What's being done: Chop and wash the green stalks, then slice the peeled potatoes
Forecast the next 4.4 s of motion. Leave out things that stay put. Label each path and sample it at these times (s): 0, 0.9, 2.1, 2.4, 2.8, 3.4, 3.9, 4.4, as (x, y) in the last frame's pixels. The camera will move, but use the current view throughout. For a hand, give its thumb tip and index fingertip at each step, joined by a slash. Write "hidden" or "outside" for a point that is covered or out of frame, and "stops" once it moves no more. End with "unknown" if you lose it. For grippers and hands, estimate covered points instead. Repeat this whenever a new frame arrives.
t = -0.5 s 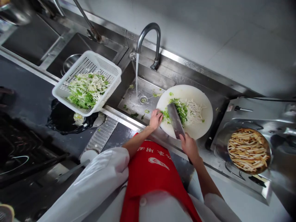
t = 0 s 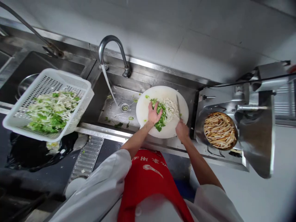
steel cleaver with black handle: (179, 111) (172, 121) (53, 110) (58, 103) (138, 118) (176, 107) (167, 113) (176, 126)
large bunch of chopped green stalks: (164, 112) (164, 108) (42, 110) (51, 114) (61, 109) hidden hidden hidden
left hand: (162, 109)/(157, 102) (172, 120)/(169, 110) (45, 107)/(38, 103) (29, 112)/(31, 108) (71, 102)/(61, 95) (125, 108)/(130, 106) (151, 100)/(149, 93) (156, 120)/(159, 107)
right hand: (178, 125)/(177, 124) (166, 127)/(166, 131) (57, 120)/(59, 120) (64, 112)/(65, 113) (134, 128)/(137, 133) (177, 118)/(178, 116) (172, 124)/(172, 125) (173, 131)/(174, 138)

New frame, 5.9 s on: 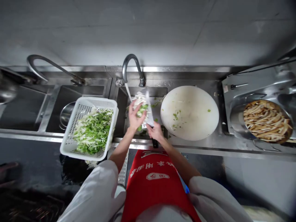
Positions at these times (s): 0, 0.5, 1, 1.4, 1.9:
steel cleaver with black handle: (149, 115) (120, 118) (202, 153) (207, 147) (178, 122)
small bunch of chopped green stalks: (141, 107) (83, 126) hidden hidden hidden
left hand: (145, 111)/(143, 104) (80, 133)/(81, 130) (166, 103)/(170, 100) (184, 112)/(187, 111) (182, 118)/(180, 110)
right hand: (144, 124)/(145, 125) (120, 127)/(124, 127) (195, 158)/(198, 166) (202, 154)/(202, 161) (172, 131)/(171, 134)

